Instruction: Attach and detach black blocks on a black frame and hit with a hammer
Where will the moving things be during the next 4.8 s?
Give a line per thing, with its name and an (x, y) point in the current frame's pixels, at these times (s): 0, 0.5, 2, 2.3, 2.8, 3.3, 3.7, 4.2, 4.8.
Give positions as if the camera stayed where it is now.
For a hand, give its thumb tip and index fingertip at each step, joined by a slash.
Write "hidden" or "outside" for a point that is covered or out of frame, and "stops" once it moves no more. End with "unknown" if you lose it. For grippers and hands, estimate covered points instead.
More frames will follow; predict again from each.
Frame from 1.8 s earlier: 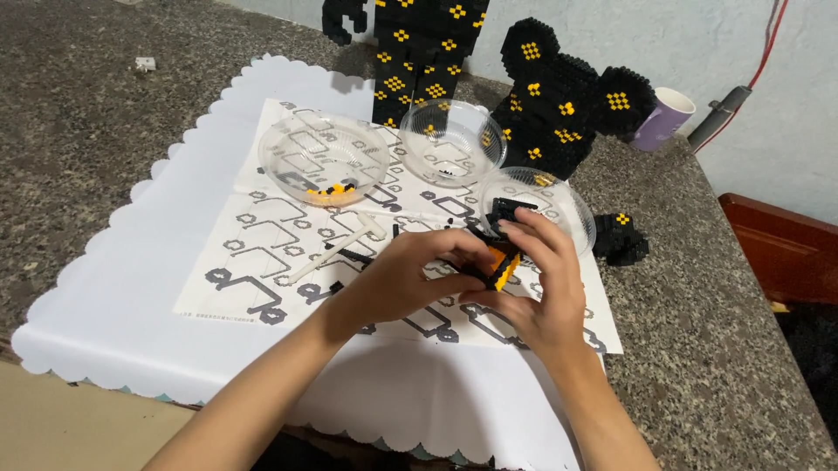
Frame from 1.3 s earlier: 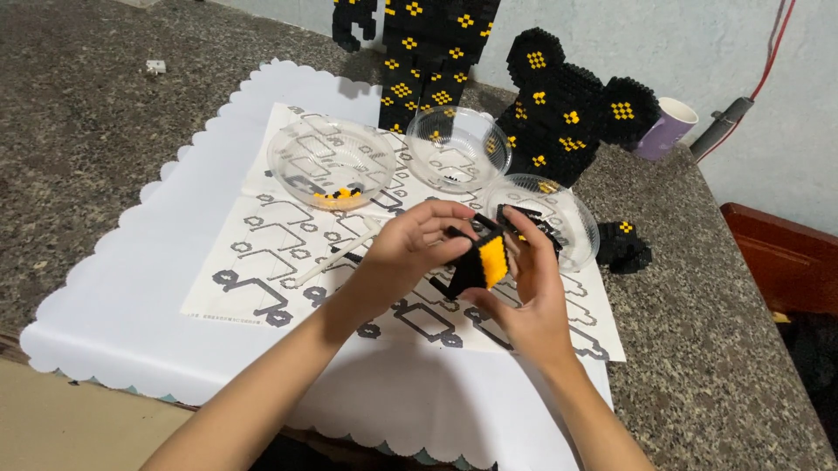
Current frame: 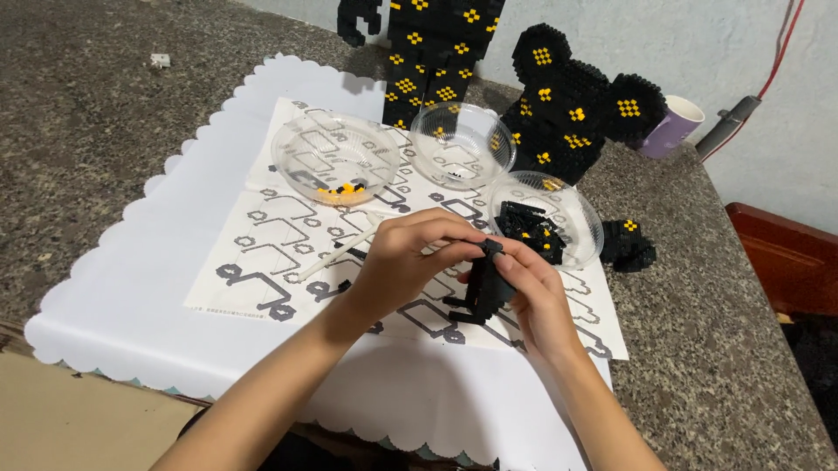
black and yellow block assembly: (487, 284) (483, 290) (482, 288) (483, 286) (481, 287) (484, 265) (501, 266) (477, 276) (498, 267)
left hand: (482, 248)/(484, 239) (476, 255)/(481, 248) (481, 256)/(488, 234) (476, 259)/(477, 226) (473, 257)/(461, 218) (476, 259)/(472, 194) (467, 238)/(475, 213) (480, 250)/(485, 228) (413, 214)/(419, 208)
right hand: (499, 258)/(477, 241) (492, 267)/(473, 247) (501, 254)/(469, 240) (500, 251)/(473, 235) (498, 256)/(473, 241) (496, 268)/(504, 222) (478, 300)/(526, 238) (480, 303)/(498, 243) (541, 253)/(508, 221)

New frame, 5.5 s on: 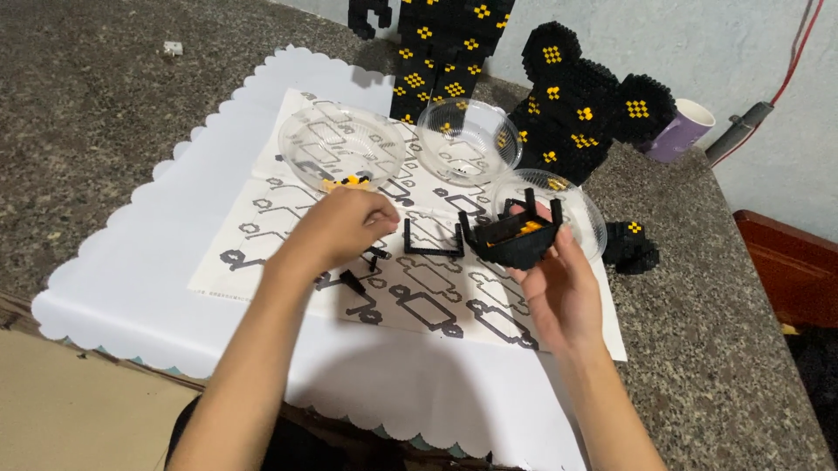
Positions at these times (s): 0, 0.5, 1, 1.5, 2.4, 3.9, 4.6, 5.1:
black and yellow block assembly: (513, 238) (482, 243) (488, 247) (496, 239) (520, 228) (522, 235) (492, 253) (487, 250)
left hand: (392, 220)/(395, 220) (396, 204)/(397, 201) (495, 214)/(507, 208) (512, 224)/(525, 217) (519, 269)/(530, 261) (508, 251)/(525, 252) (494, 226)/(501, 222) (495, 226)/(503, 222)
right hand: (566, 227)/(535, 207) (525, 242)/(504, 218) (520, 246)/(504, 221) (524, 265)/(529, 219) (524, 280)/(569, 221) (510, 274)/(541, 212) (510, 257)/(501, 231) (503, 257)/(506, 221)

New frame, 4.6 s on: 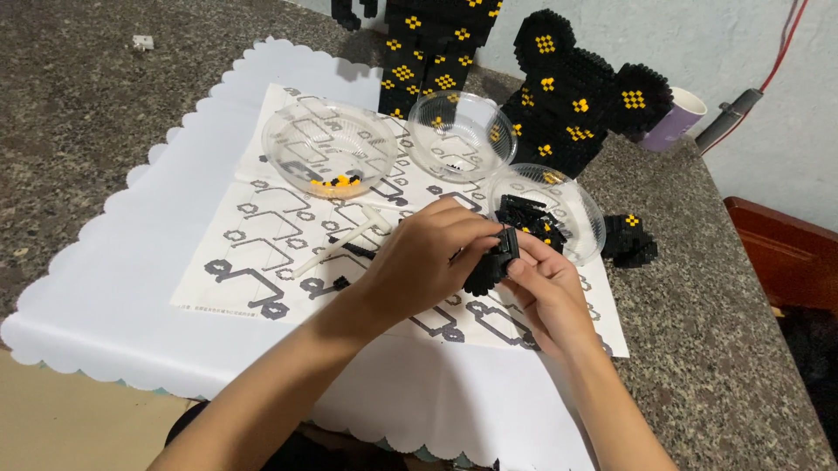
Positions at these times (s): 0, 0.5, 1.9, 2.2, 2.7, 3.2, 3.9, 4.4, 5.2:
black and yellow block assembly: (491, 263) (487, 260) (469, 268) stops
right hand: (509, 265)/(498, 236) (503, 266)/(504, 226) (493, 271)/(495, 261) (495, 269)/(494, 262) (503, 262)/(501, 259) (498, 258)/(495, 260) (508, 253)/(498, 247) (506, 260)/(497, 252) (502, 255)/(494, 245)

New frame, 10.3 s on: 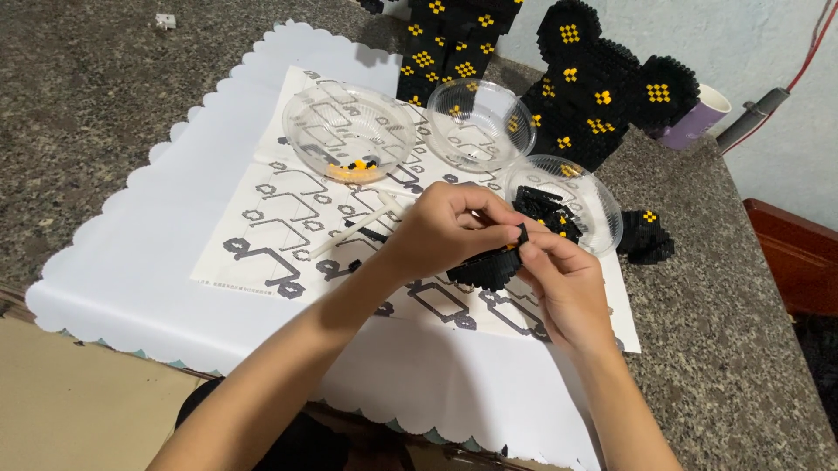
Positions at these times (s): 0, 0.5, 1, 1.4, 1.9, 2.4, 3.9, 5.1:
black and yellow block assembly: (488, 263) (500, 256) (504, 253) (505, 253) (506, 254) (511, 254) (510, 259) (500, 273)
left hand: (514, 234)/(517, 225) (519, 225)/(519, 216) (518, 221)/(517, 232) (518, 219)/(514, 237) (522, 223)/(519, 233) (521, 224)/(518, 236) (525, 237)/(520, 246) (517, 219)/(521, 203)
right hand: (520, 243)/(511, 243) (534, 237)/(515, 236) (538, 238)/(520, 231) (536, 239)/(524, 226) (534, 235)/(526, 228) (536, 235)/(528, 234) (534, 234)/(524, 227) (559, 229)/(513, 237)

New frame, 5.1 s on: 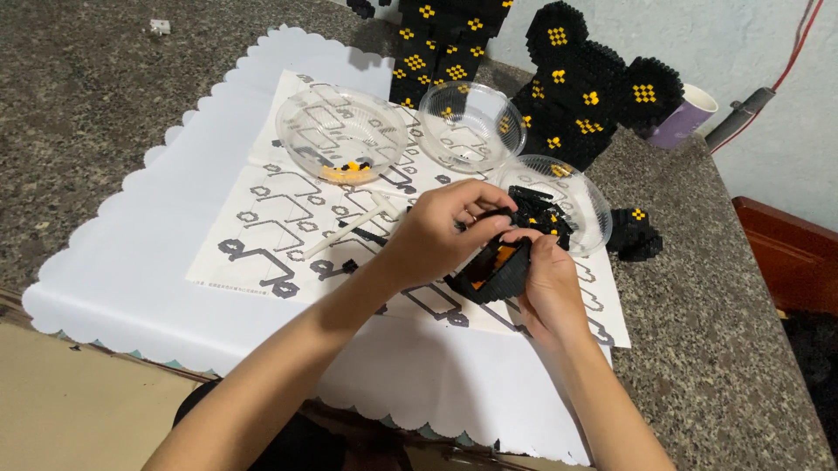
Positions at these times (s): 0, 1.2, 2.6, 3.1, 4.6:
black and yellow block assembly: (492, 271) (467, 281) stops
small black block strip: (495, 215) (489, 219) (499, 219) (508, 222) (513, 238)
left hand: (508, 218)/(511, 202) (486, 209)/(499, 199) (498, 214)/(511, 202) (503, 223)/(516, 215) (503, 231)/(506, 235)
right hand: (550, 227)/(505, 236) (486, 250)/(492, 225) (508, 236)/(513, 220) (514, 237)/(516, 219) (519, 233)/(515, 225)

